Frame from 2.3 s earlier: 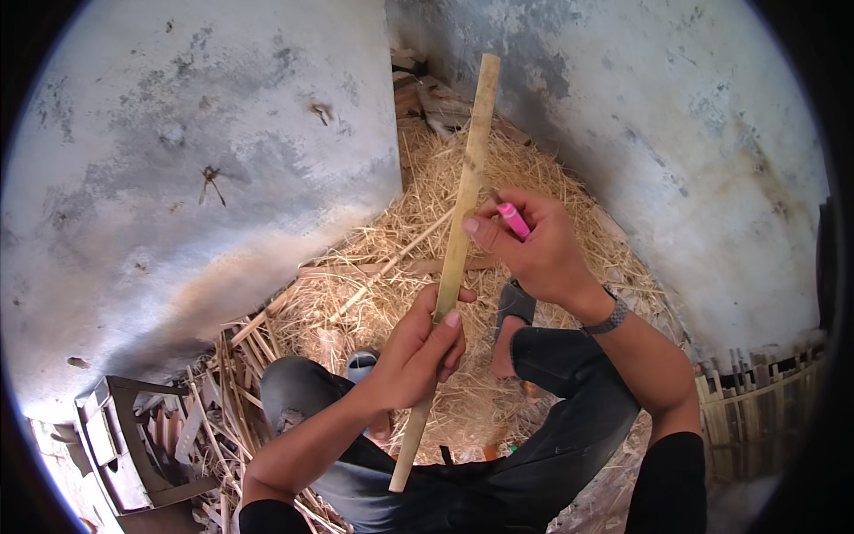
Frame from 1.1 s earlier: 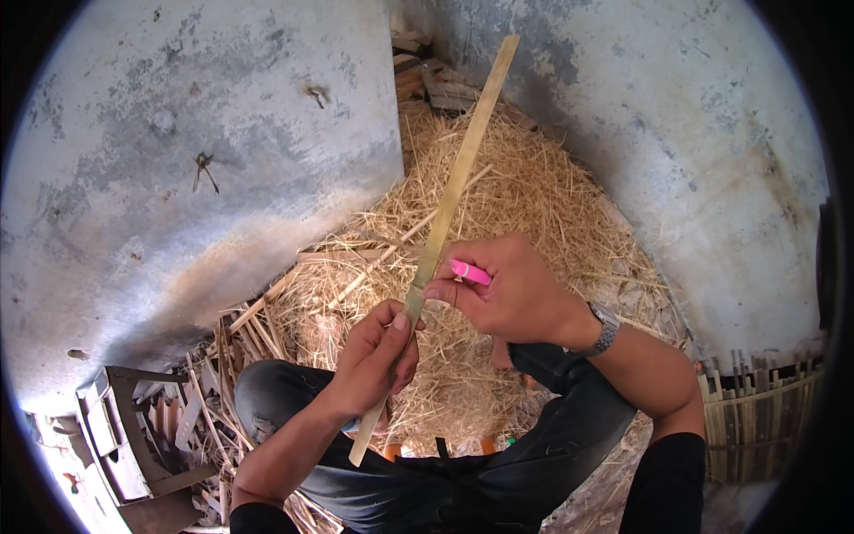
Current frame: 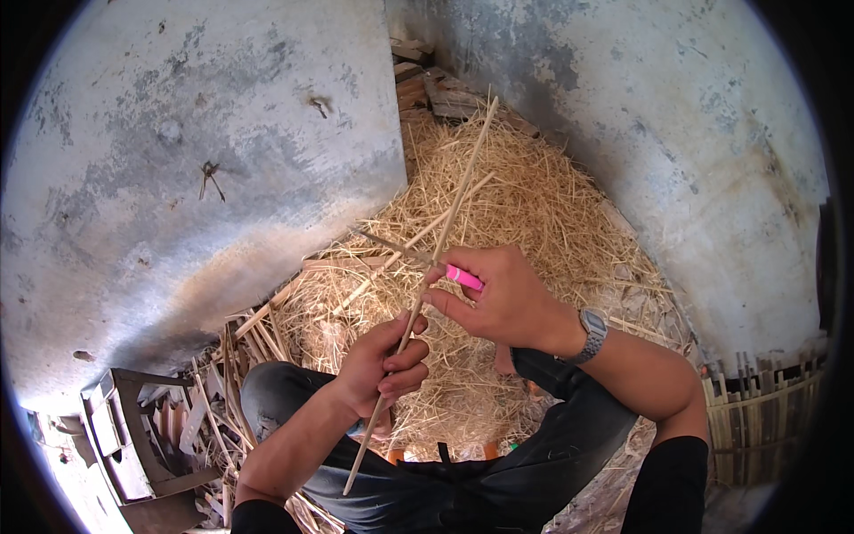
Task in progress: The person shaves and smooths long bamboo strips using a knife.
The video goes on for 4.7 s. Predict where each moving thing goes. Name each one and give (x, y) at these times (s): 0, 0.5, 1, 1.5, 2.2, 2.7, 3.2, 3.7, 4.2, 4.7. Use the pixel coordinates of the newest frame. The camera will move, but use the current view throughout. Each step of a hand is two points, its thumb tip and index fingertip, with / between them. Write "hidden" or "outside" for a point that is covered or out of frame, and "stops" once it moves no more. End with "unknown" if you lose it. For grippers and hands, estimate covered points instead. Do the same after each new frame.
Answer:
long flat bamboo strip: (426, 283) (424, 302) (406, 286) (414, 283) (456, 262) (497, 254) (484, 255) (453, 257) (485, 250) (483, 271)
knife with pink handle: (440, 268) (420, 288) (439, 263) (422, 300) (492, 241) (558, 184) (521, 195) (443, 288) (557, 179) (640, 164)
left hand: (402, 312)/(418, 329) (406, 314)/(423, 337) (383, 302)/(412, 325) (393, 305)/(418, 331) (403, 331)/(440, 366) (429, 353)/(451, 362) (428, 354)/(447, 341) (412, 340)/(435, 338) (425, 354)/(447, 350) (411, 350)/(417, 345)
right hand: (435, 299)/(442, 281) (436, 300)/(441, 280) (439, 276)/(464, 286) (414, 313)/(446, 307) (455, 268)/(468, 271) (526, 195)/(518, 223) (530, 210)/(539, 234) (452, 293)/(459, 300) (513, 203)/(512, 216) (607, 158)/(601, 171)

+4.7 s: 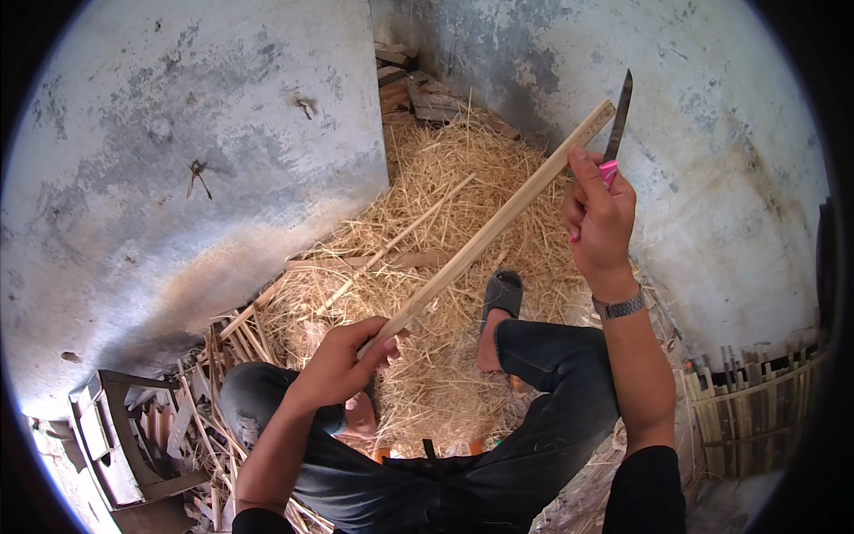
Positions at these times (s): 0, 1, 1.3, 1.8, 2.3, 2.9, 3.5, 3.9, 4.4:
long flat bamboo strip: (460, 262) (412, 286) (398, 292) (388, 293) (381, 308) (382, 325) (371, 309) (391, 318) (396, 316)
knife with pink handle: (610, 158) (453, 230) (429, 284) (433, 262) (424, 260) (495, 171) (524, 154) (479, 174) (467, 195)
left hand: (392, 342)/(399, 337) (387, 315)/(417, 314) (380, 318)/(403, 312) (375, 322)/(387, 300) (376, 331)/(389, 312) (369, 352)/(385, 339) (351, 358)/(362, 338) (377, 365)/(381, 341) (382, 364)/(384, 340)
right hand: (578, 152)/(573, 165) (444, 248)/(480, 272) (415, 295)/(443, 284) (416, 276)/(460, 283) (407, 276)/(450, 272) (489, 175)/(512, 206) (514, 160)/(526, 204) (482, 181)/(482, 204) (475, 196)/(486, 209)

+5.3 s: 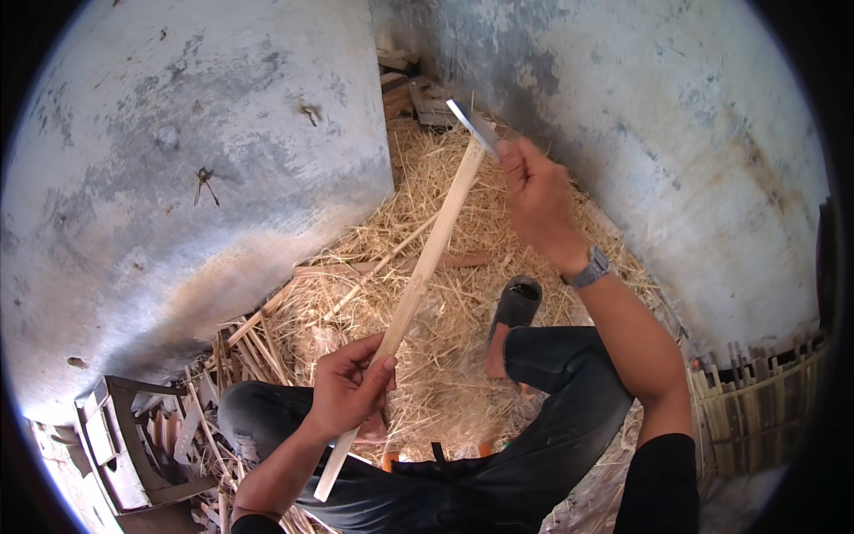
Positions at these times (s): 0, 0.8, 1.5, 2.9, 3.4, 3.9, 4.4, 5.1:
long flat bamboo strip: (404, 312) (384, 302) (443, 257) (418, 252) (415, 234) (416, 258) (423, 261) (433, 242)
knife with pink handle: (496, 150) (410, 267) (523, 160) (440, 220) (450, 183) (491, 165) (415, 293) (446, 267)
left hand: (392, 362)/(396, 335) (380, 336)/(386, 317) (394, 354)/(404, 339) (388, 340)/(402, 334) (385, 328)/(403, 326) (371, 329)/(394, 349) (383, 323)/(403, 344) (390, 324)/(400, 325)
right hand: (503, 147)/(509, 167) (413, 275)/(426, 281) (486, 181)/(491, 189) (452, 218)/(474, 237) (449, 209)/(468, 230) (485, 181)/(503, 202) (417, 294)/(437, 299) (436, 285)/(448, 281)

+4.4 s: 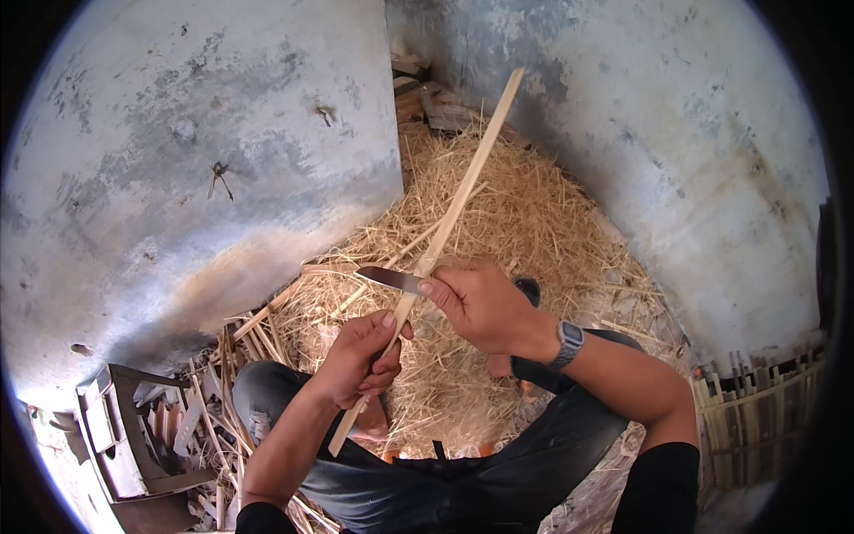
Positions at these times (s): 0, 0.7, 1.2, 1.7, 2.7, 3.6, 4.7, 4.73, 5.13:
long flat bamboo strip: (430, 258) (440, 240) (438, 244) (476, 235) (435, 227) (445, 225) (465, 271) (462, 265) (397, 181)
knife with pink handle: (422, 287) (452, 264) (459, 249) (523, 191) (481, 224) (501, 189) (551, 155) (550, 159) (520, 185)
left hand: (390, 316)/(409, 338) (397, 317)/(406, 320) (402, 327)/(422, 314) (407, 340)/(421, 328) (390, 319)/(408, 311) (395, 322)/(412, 313) (407, 340)/(424, 338) (406, 338)/(423, 336) (391, 315)/(408, 297)
right hand: (424, 288)/(442, 294) (442, 281)/(453, 277) (430, 278)/(436, 273) (512, 197)/(512, 208) (469, 232)/(498, 240) (490, 194)/(499, 216) (533, 167)/(518, 175) (531, 168)/(519, 174) (495, 201)/(493, 214)

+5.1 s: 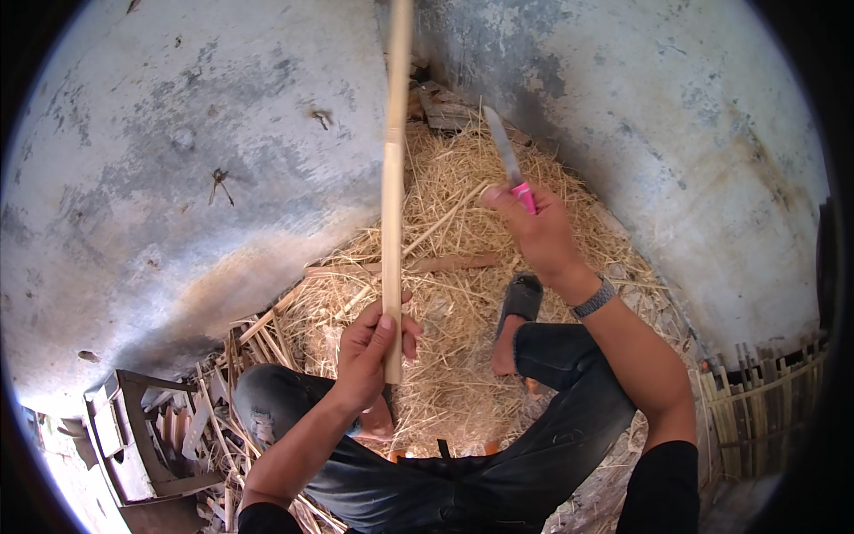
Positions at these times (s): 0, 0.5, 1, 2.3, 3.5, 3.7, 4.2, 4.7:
long flat bamboo strip: (392, 180) (263, 306) (342, 298) (356, 315) (368, 316) (369, 317) (362, 323) (361, 319)
knife with pink handle: (516, 180) (429, 291) (521, 189) (460, 205) (510, 171) (516, 172) (468, 227) (472, 203)
left hand: (389, 313)/(407, 295) (380, 314)/(383, 321) (329, 309)/(321, 306) (358, 323)/(356, 340) (364, 321)/(371, 344) (363, 320)/(372, 342) (373, 329)/(376, 313) (364, 323)/(369, 311)
right hand: (491, 197)/(490, 210) (423, 322)/(436, 309) (503, 211)/(502, 207) (444, 226)/(476, 243) (477, 184)/(472, 194) (491, 180)/(483, 198) (458, 234)/(478, 258) (453, 235)/(478, 257)

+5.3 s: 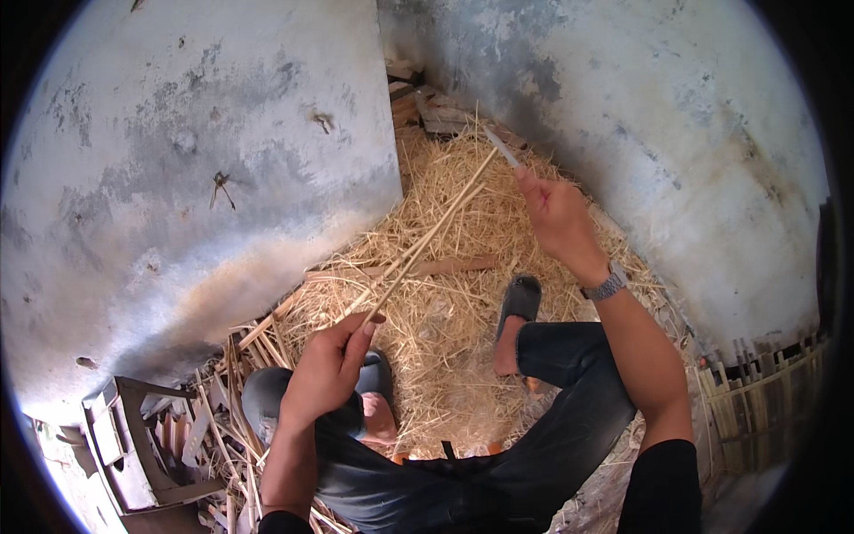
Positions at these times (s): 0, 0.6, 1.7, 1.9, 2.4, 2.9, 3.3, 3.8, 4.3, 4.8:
long flat bamboo strip: (370, 318) (384, 324) (369, 316) (373, 324) (370, 327) (386, 322) (415, 278) (416, 273) (418, 264) (431, 259)
knife with pink handle: (520, 170) (465, 238) (535, 175) (467, 262) (461, 258) (498, 203) (558, 154) (465, 229) (490, 186) (493, 190)
left hand: (371, 329)/(382, 323) (385, 331)/(393, 325) (377, 325)/(373, 309) (383, 330)/(379, 315) (381, 335)/(378, 323) (392, 339)/(388, 321) (367, 334)/(372, 339) (375, 328)/(376, 343) (374, 328)/(374, 341) (393, 324)/(382, 342)
right hand: (524, 166)/(545, 214) (450, 243)/(490, 259) (522, 185)/(531, 223) (470, 253)/(489, 268) (465, 245)/(490, 260) (481, 205)/(487, 231) (564, 151)/(556, 175) (469, 235)/(479, 248) (500, 191)/(503, 215) (498, 194)/(508, 213)

